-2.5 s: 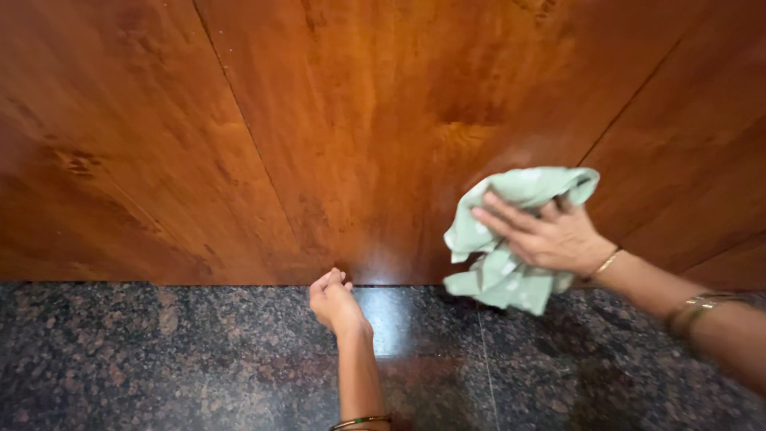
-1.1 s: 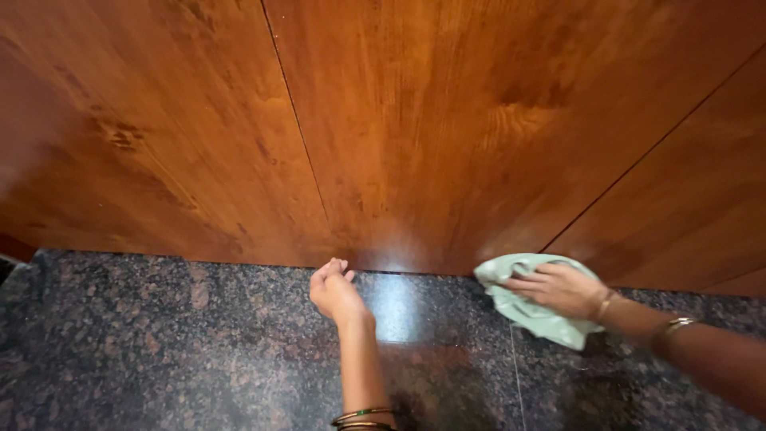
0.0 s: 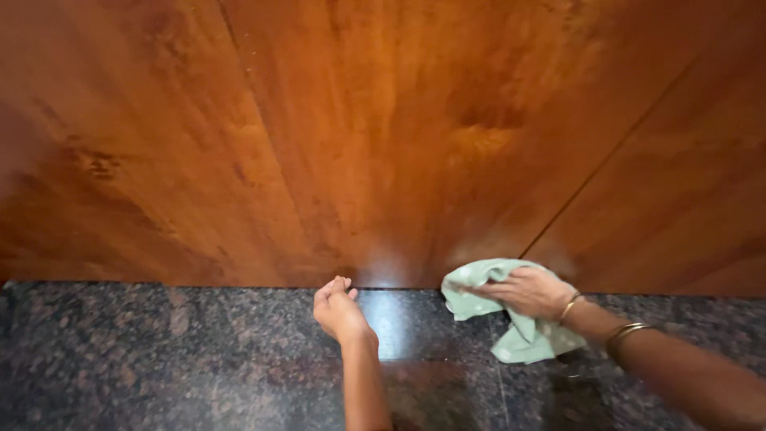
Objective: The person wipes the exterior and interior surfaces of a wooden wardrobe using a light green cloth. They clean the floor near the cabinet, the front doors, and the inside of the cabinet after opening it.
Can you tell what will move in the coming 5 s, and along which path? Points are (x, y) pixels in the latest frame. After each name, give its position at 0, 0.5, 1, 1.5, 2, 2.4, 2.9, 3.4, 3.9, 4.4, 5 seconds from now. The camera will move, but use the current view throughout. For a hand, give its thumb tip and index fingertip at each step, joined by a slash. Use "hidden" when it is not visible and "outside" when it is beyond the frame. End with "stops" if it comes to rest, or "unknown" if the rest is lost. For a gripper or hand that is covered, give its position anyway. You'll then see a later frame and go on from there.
light green floral cloth: (512, 305) (552, 211) (506, 172) (342, 246) (506, 245) outside hidden hidden hidden (446, 97) (510, 272)
left hand: (338, 280)/(341, 279) (368, 272)/(369, 271) (342, 269)/(342, 269) (300, 279)/(296, 285) (316, 243)/(317, 247) (539, 68)/(521, 62) unknown
right hand: (500, 293)/(464, 285) (543, 214)/(549, 170) (488, 177)/(496, 121) (346, 242)/(294, 232) (502, 244)/(458, 234) outside unknown

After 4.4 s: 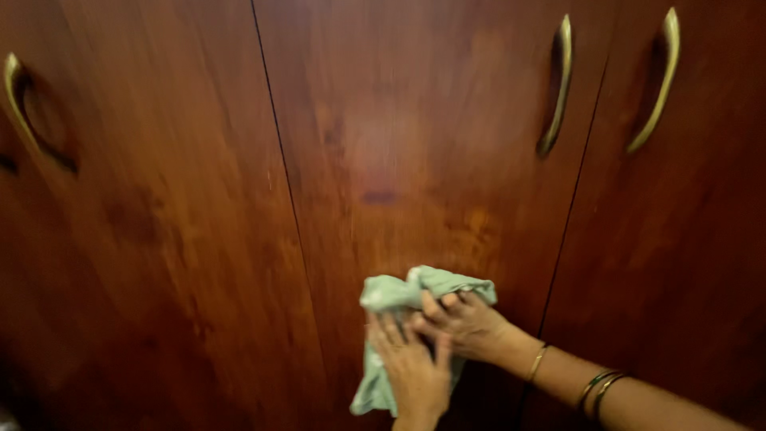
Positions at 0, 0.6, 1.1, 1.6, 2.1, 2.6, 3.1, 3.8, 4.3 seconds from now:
light green floral cloth: (409, 329) outside outside outside outside outside outside outside outside
left hand: (447, 334)/(400, 306) outside/(415, 425) outside/(238, 410) outside outside outside outside outside outside/(45, 379)
right hand: (427, 333)/(416, 317) outside/(455, 429) outside/(214, 419) outside outside outside outside outside (28, 400)/(61, 363)

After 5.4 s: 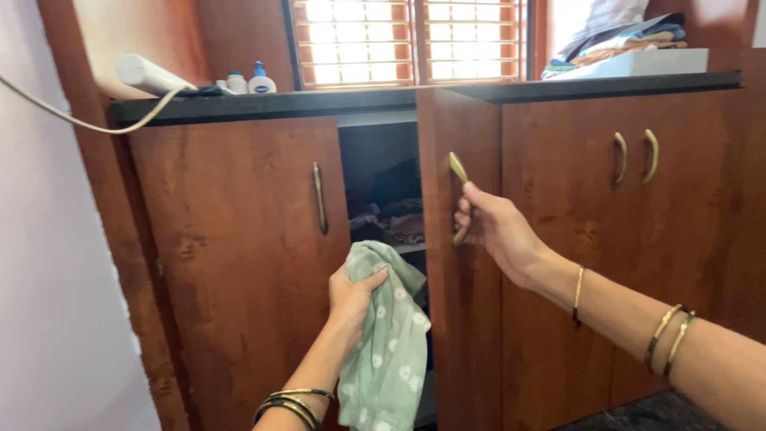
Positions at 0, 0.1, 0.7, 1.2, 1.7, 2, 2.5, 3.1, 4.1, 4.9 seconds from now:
light green floral cloth: (385, 335) (409, 328) (524, 245) (532, 173) (553, 176) (584, 184) (679, 170) (637, 171) (677, 174) (603, 173)
wooden cabinet door with brass handle: (463, 281) (480, 282) (605, 211) (641, 161) stops
left hand: (387, 271)/(384, 261) (409, 263)/(403, 253) (507, 201)/(494, 206) (563, 141)/(538, 137) (576, 154)/(565, 140) (582, 155)/(581, 146) (615, 135)/(635, 128) (598, 153)/(605, 142) (553, 156)/(559, 153) (555, 192)/(541, 195)
right hand: (467, 188)/(468, 213) (500, 178)/(498, 209) (702, 156)/(677, 174) (719, 154)/(738, 151) (665, 216)/(670, 214) (606, 201)/(620, 175) (646, 191)/(624, 154) (610, 136)/(613, 102) (644, 178)/(618, 147) (577, 149)/(571, 129)

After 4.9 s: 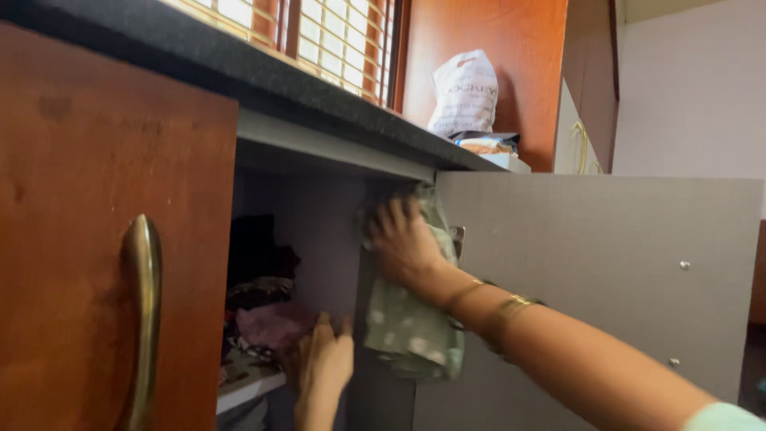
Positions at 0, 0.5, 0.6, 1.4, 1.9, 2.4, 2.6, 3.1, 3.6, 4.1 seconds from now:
light green floral cloth: (410, 293) outside outside outside outside outside outside outside outside outside
left hand: (347, 318)/(326, 317) (342, 342)/(336, 328) (338, 347)/(333, 326) outside/(317, 424) outside outside outside outside outside outside
right hand: (379, 253)/(371, 222) (403, 422)/(390, 395) (403, 423)/(389, 396) (367, 426)/(352, 385) outside outside outside outside outside outside

